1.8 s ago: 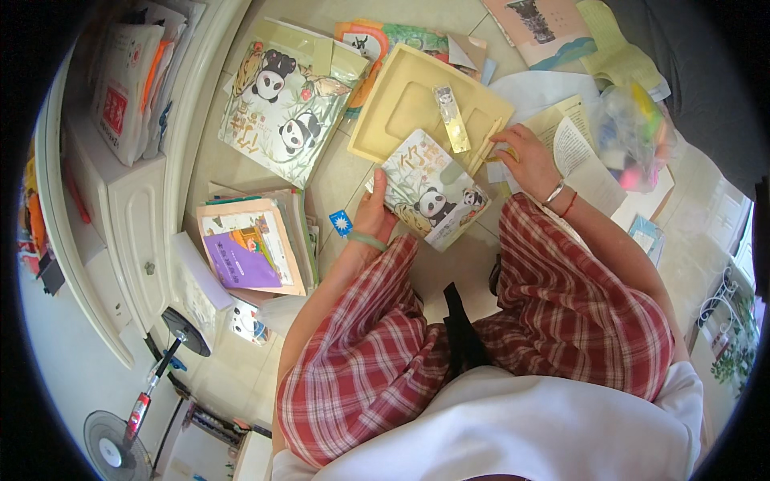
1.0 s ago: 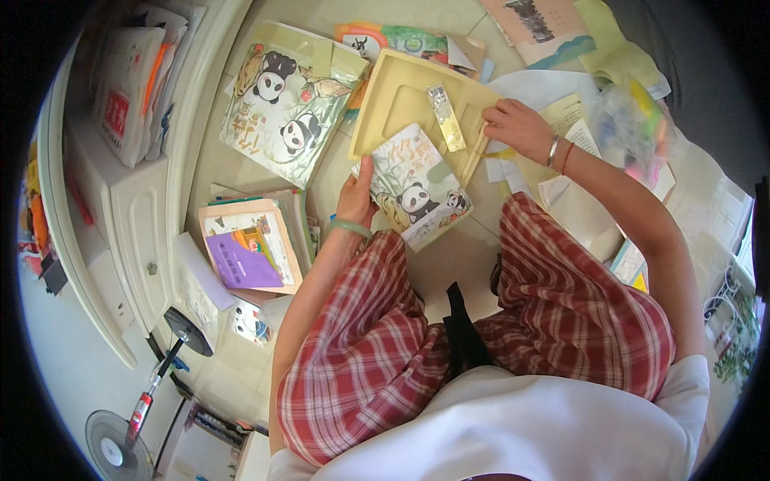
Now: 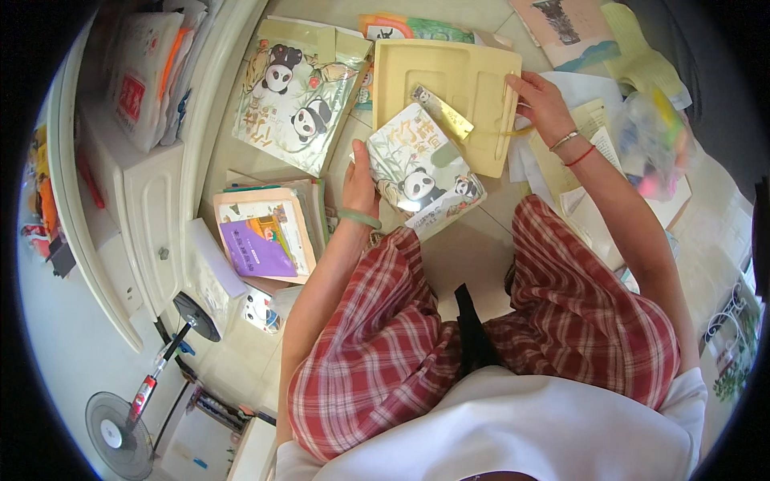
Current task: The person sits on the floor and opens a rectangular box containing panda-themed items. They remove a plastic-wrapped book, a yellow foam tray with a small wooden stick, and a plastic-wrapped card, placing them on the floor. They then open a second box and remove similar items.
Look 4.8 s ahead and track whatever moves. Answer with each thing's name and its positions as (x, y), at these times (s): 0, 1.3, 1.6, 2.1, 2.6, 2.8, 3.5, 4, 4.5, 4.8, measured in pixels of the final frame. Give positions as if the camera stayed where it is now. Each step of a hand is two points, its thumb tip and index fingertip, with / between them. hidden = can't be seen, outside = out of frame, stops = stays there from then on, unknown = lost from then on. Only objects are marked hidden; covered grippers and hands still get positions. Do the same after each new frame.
small panda notebook in plastic wrap: (421, 171) (352, 161) (352, 161) (352, 161) (352, 161) (352, 161) (352, 161) (352, 161) (356, 163) (348, 173)
yellow molded tray: (446, 105) (422, 110) (426, 106) (428, 113) stops
cream pen: (505, 119) (476, 123) (478, 119) (439, 122) (501, 128) (500, 130) (488, 121) (490, 116) (482, 127) (481, 128)
wrapped panda bookmark with tassel: (442, 113) (410, 122) (416, 121) (425, 122) (439, 140) (434, 144) (441, 155) (447, 164) (453, 148) (454, 144)
left hand: (352, 142)/(375, 145) (482, 145)/(457, 126) (482, 140)/(461, 130) (433, 118)/(445, 122) (423, 153)/(437, 125) (420, 149)/(438, 125) (441, 161)/(439, 169) (444, 177)/(447, 175) (407, 178)/(350, 150) (372, 194)/(336, 162)
right hand: (509, 77)/(504, 77) (489, 85)/(473, 85) (485, 84)/(468, 86) (508, 71)/(517, 56) (490, 107)/(482, 120) (484, 112)/(479, 124) (465, 133)/(464, 134) (463, 125)/(463, 129) (457, 116)/(463, 130) (454, 126)/(460, 128)

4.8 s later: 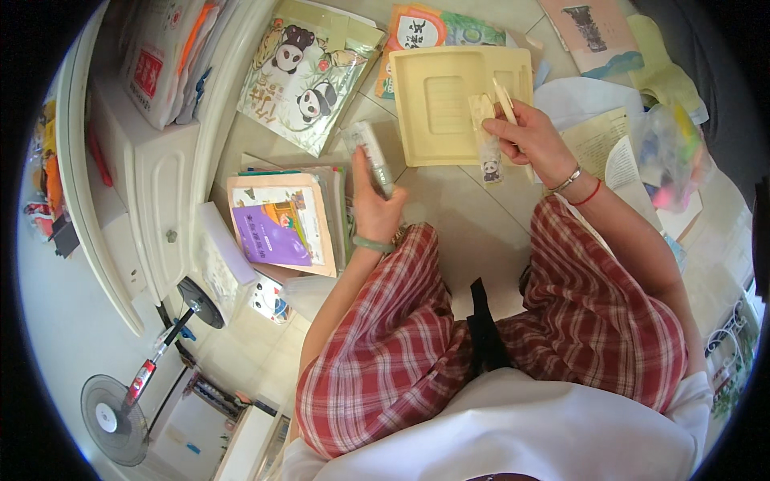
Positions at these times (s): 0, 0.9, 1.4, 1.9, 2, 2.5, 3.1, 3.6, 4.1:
small panda notebook in plastic wrap: (372, 162) (402, 136) (456, 123) (447, 136) (449, 136) (459, 137) (456, 134) (474, 148) (477, 153)
cream pen: (514, 126) (511, 118) (534, 111) (543, 96) (537, 91) (479, 143) (483, 158) stops
wrapped panda bookmark with tassel: (486, 139) (481, 130) (509, 119) (516, 107) (503, 109) (461, 127) (464, 130) (467, 143) (467, 152)
left hand: (396, 185)/(359, 150) (416, 170)/(394, 138) (435, 148)/(412, 127) (436, 142)/(436, 134) (434, 142)/(436, 133) (460, 151)/(453, 129) (469, 164)/(457, 138) (473, 173)/(463, 142) (464, 172)/(458, 144)
right hand: (488, 122)/(492, 124) (488, 110)/(487, 114) (518, 108)/(521, 110) (524, 90)/(523, 92) (513, 90)/(511, 93) (485, 139)/(473, 107) (482, 157)/(477, 115) (491, 136)/(486, 100) (490, 141)/(513, 85)

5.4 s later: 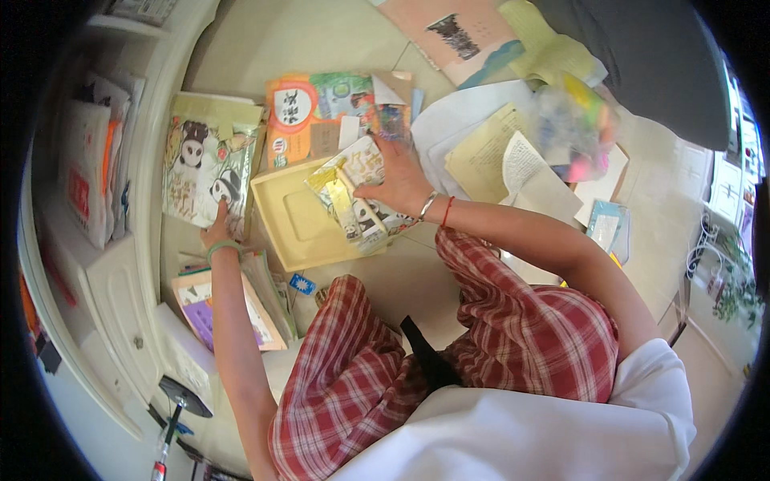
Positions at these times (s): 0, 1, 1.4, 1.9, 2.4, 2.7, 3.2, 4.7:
small panda notebook in plastic wrap: (362, 190) (369, 192) (369, 192) (384, 186) (402, 186) (435, 183) (483, 189) (355, 200)
yellow molded tray: (314, 214) (314, 214) (314, 214) (320, 213) (326, 211) (327, 213) (571, 153) (592, 171)
cream pen: (363, 200) (362, 199) (362, 199) (364, 187) (405, 162) (408, 179) hidden (348, 206)
wrapped panda bookmark with tassel: (343, 207) (345, 205) (345, 205) (354, 204) (381, 194) (396, 183) hidden (298, 226)
panda gift box: (211, 162) (513, 129) (506, 125) stops
left hand: (224, 200)/(216, 208) (302, 196)/(303, 175) (344, 227)/(331, 218) (339, 235)/(343, 230) (347, 246)/(361, 249) (348, 251)/(361, 253) (466, 232)/(473, 208) (303, 243)/(295, 230)
right hand: (359, 190)/(378, 139) (509, 228)/(490, 215) (442, 231)/(442, 221) (376, 203)/(390, 190) (398, 189)/(418, 163) (427, 183)/(423, 167) (463, 205)/(437, 166) (344, 213)/(351, 206)

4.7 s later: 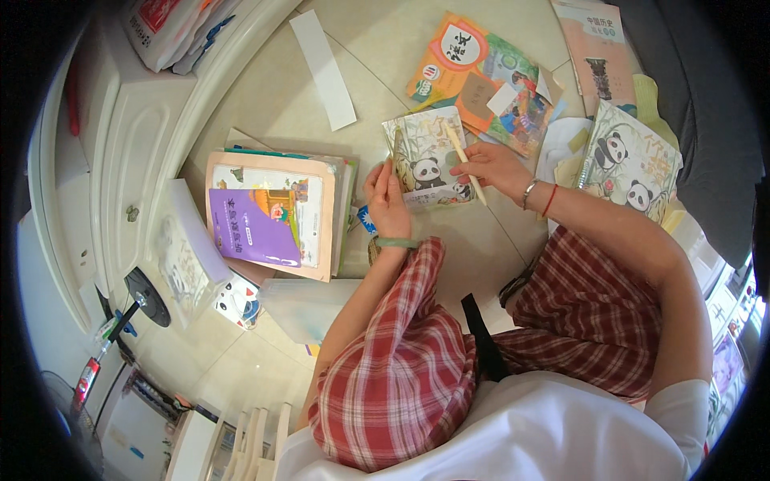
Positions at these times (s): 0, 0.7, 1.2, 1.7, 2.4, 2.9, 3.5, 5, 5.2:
cream pen: (464, 162) (452, 163) (395, 196) stops
wrapped panda bookmark with tassel: (398, 158) (407, 172) (383, 194) stops
translucent gift bag with rope handles: (188, 253) (188, 253) (188, 253) (188, 253) (240, 238) (412, 161) (400, 167) (448, 200) (447, 197)
panda gift box lid: (184, 257) (184, 257) (184, 257) (184, 257) (240, 237) (413, 159) (400, 164) (443, 199) (444, 186)
left hand: (392, 177)/(387, 160) (403, 183)/(385, 168) (351, 249)/(326, 225) (239, 291)/(245, 281) (255, 294)/(260, 274) (399, 271)/(386, 244) (349, 263)/(336, 243) (393, 274)/(413, 263) (393, 275)/(416, 263)
right hand: (460, 166)/(461, 164) (452, 169)/(461, 162) (442, 181)/(440, 166) (429, 197)/(432, 198) (422, 141)/(417, 148) (488, 96)/(479, 90) (463, 124)/(470, 110) (524, 222)/(527, 209) (521, 233)/(519, 212)

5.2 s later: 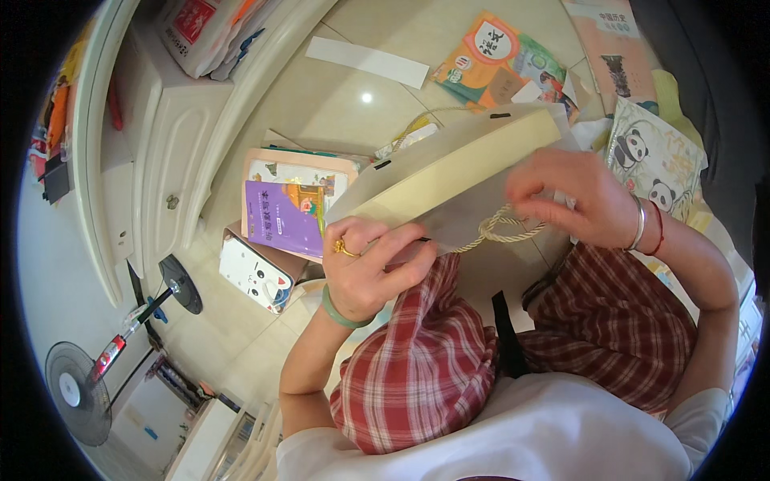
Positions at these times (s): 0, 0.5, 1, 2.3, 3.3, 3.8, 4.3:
translucent gift bag with rope handles: (451, 180) (436, 201) (457, 224) (299, 295) (309, 285) stops
panda gift box lid: (451, 172) (433, 208) (477, 124) (498, 119) (523, 143) (542, 168) (556, 186)
pale green gift box base: (451, 165) (433, 199) hidden hidden (522, 140) (540, 164) (550, 178)
left hand: (409, 260)/(429, 248) (419, 263)/(349, 196) (372, 211)/(345, 169) (231, 294)/(241, 286) (471, 186)/(443, 133) (476, 199)/(456, 151) (495, 218)/(478, 189)
right hand: (531, 221)/(528, 199) (503, 189)/(493, 153) (584, 113)/(569, 108) (572, 115)/(560, 115) (591, 142)/(572, 85) (600, 173)/(593, 126) (611, 179)/(607, 140)

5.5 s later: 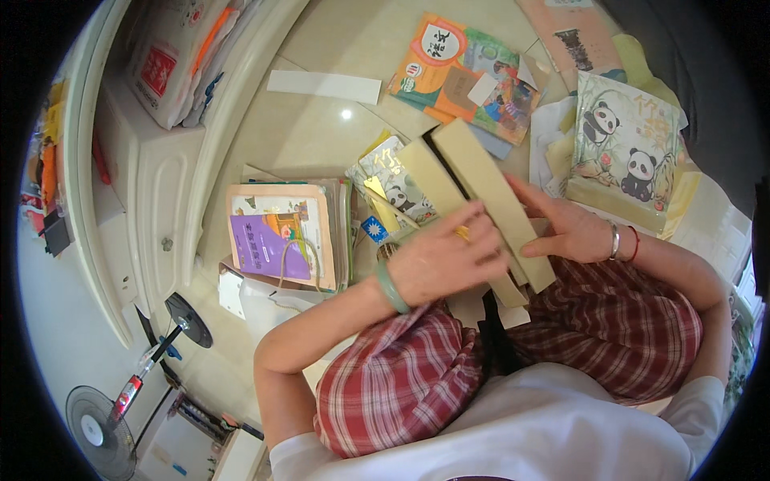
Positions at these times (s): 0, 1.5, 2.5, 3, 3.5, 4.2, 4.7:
panda gift box lid: (451, 216) (430, 245) stops
pale green gift box base: (493, 204) (510, 119) (520, 113) (506, 117) (507, 110) stops
yellow molded tray with panda stationery: hidden (485, 157) (492, 149) (439, 186) (449, 185) (483, 142) (472, 145)
left hand: (479, 265)/(499, 259) (468, 158)/(494, 120) (446, 179)/(485, 156) (412, 206)/(438, 191) (427, 219)/(441, 217) (441, 136)/(411, 103) (482, 162)/(403, 99)
right hand: (525, 255)/(501, 173) (541, 163)/(525, 108) (536, 148)/(519, 105) (547, 145)/(535, 121) (488, 237)/(476, 198) (517, 175)/(517, 150) (510, 182)/(509, 155)

